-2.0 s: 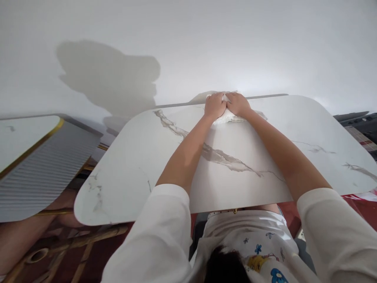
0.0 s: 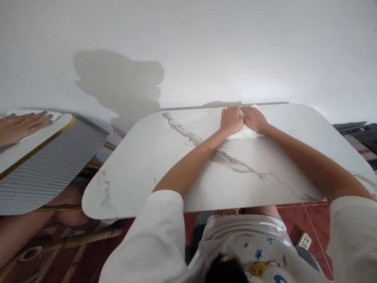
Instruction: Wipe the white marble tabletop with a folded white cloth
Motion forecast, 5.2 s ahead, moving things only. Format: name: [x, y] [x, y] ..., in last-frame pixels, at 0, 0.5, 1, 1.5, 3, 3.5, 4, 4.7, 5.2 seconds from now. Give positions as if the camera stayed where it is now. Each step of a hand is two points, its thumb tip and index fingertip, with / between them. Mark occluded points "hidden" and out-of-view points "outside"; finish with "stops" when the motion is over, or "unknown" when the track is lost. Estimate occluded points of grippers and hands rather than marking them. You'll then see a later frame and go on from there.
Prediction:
folded white cloth: [243, 123] [240, 112] [243, 127] [250, 162] [251, 113] [254, 130] [260, 168] [262, 136] [258, 115]
left hand: [238, 115]/[241, 111] [237, 105]/[239, 102] [239, 119]/[241, 112] [245, 153]/[248, 140] [249, 105]/[250, 101] [251, 120]/[253, 113] [256, 159]/[258, 143] [259, 126]/[260, 121] [257, 107]/[258, 102]
right hand: [244, 117]/[238, 109] [242, 104]/[237, 100] [245, 119]/[241, 112] [251, 153]/[245, 139] [253, 106]/[248, 100] [255, 121]/[250, 113] [262, 158]/[255, 143] [263, 128]/[257, 119] [261, 108]/[256, 101]

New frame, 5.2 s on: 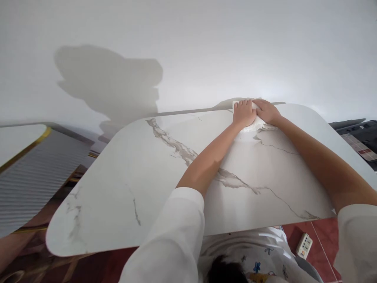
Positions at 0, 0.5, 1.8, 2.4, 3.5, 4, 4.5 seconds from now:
folded white cloth: [253, 117] [253, 116] [269, 189] [261, 131] [261, 132] [267, 166] [276, 185]
left hand: [252, 109]/[253, 103] [252, 108]/[253, 102] [264, 179]/[263, 157] [259, 123]/[262, 114] [258, 122]/[261, 115] [264, 156]/[266, 142] [271, 172]/[272, 154]
right hand: [256, 109]/[250, 102] [256, 108]/[250, 101] [271, 175]/[261, 158] [262, 122]/[257, 114] [263, 124]/[257, 115] [270, 158]/[264, 142] [277, 172]/[268, 154]

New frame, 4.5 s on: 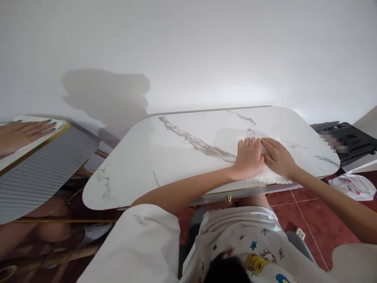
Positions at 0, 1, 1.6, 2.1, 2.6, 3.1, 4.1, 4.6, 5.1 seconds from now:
folded white cloth: [264, 163] [253, 116] [252, 116] [256, 135] [271, 162] [275, 144] [259, 115] [265, 125] [280, 154]
left hand: [260, 152]/[260, 140] [251, 109]/[252, 105] [251, 108]/[251, 105] [254, 127]/[253, 120] [270, 153]/[270, 139] [275, 136]/[273, 128] [260, 107]/[261, 103] [265, 117]/[264, 112] [281, 148]/[276, 134]
right hand: [264, 152]/[258, 140] [255, 111]/[250, 105] [254, 110]/[249, 105] [257, 128]/[251, 121] [273, 153]/[264, 139] [276, 136]/[270, 128] [262, 108]/[258, 103] [267, 118]/[261, 113] [282, 146]/[274, 135]

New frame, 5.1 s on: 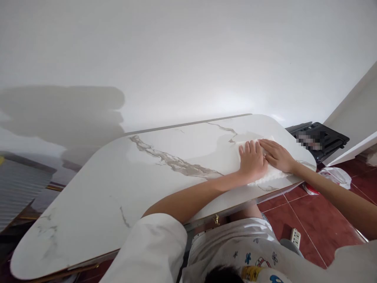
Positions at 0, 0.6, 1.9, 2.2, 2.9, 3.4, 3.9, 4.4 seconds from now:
folded white cloth: [263, 163] [274, 157] [245, 123] [255, 133] [284, 164] [272, 138] [255, 125] [259, 123]
left hand: [263, 156]/[257, 143] [276, 150]/[270, 138] [247, 118]/[245, 113] [256, 127]/[253, 121] [285, 157]/[276, 143] [272, 132]/[267, 125] [257, 120]/[253, 115] [262, 118]/[258, 113]
right hand: [264, 154]/[256, 143] [275, 148]/[266, 138] [248, 117]/[243, 113] [256, 126]/[250, 120] [283, 155]/[273, 143] [270, 130]/[263, 125] [256, 120]/[251, 115] [262, 117]/[257, 113]

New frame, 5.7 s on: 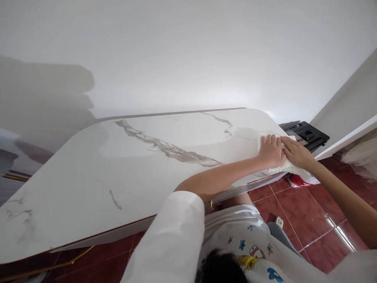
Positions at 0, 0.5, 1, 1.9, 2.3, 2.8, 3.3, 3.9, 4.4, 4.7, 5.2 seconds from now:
folded white cloth: [282, 156] [252, 158] [242, 164] [45, 222] [61, 178] [103, 133] [99, 137] [49, 205] [85, 200] [108, 161] [125, 132]
left hand: [284, 151]/[279, 138] [248, 156]/[249, 141] [238, 161]/[239, 145] [40, 201]/[62, 172] [50, 161]/[65, 153] [94, 123]/[103, 118] [88, 130]/[96, 121] [35, 196]/[58, 166] [73, 191]/[86, 171] [98, 154]/[108, 142] [116, 125]/[125, 119]

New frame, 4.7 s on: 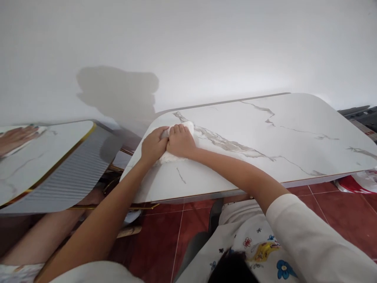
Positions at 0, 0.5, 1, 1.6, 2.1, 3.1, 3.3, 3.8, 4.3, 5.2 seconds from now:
folded white cloth: [171, 143] [179, 121] [179, 115] [174, 135] [166, 169] [192, 126] [193, 119] [192, 112] [193, 125] [188, 168]
left hand: [166, 137]/[170, 128] [174, 114]/[178, 109] [175, 109]/[178, 104] [169, 130]/[173, 121] [159, 161]/[163, 149] [187, 119]/[191, 112] [188, 114]/[192, 107] [189, 109]/[192, 102] [188, 120]/[191, 112] [183, 160]/[184, 148]
right hand: [168, 137]/[173, 130] [177, 116]/[180, 110] [177, 110]/[181, 106] [170, 130]/[176, 120] [159, 165]/[165, 147] [191, 121]/[192, 116] [192, 113]/[194, 110] [193, 109]/[193, 104] [191, 121]/[192, 115] [186, 166]/[185, 148]

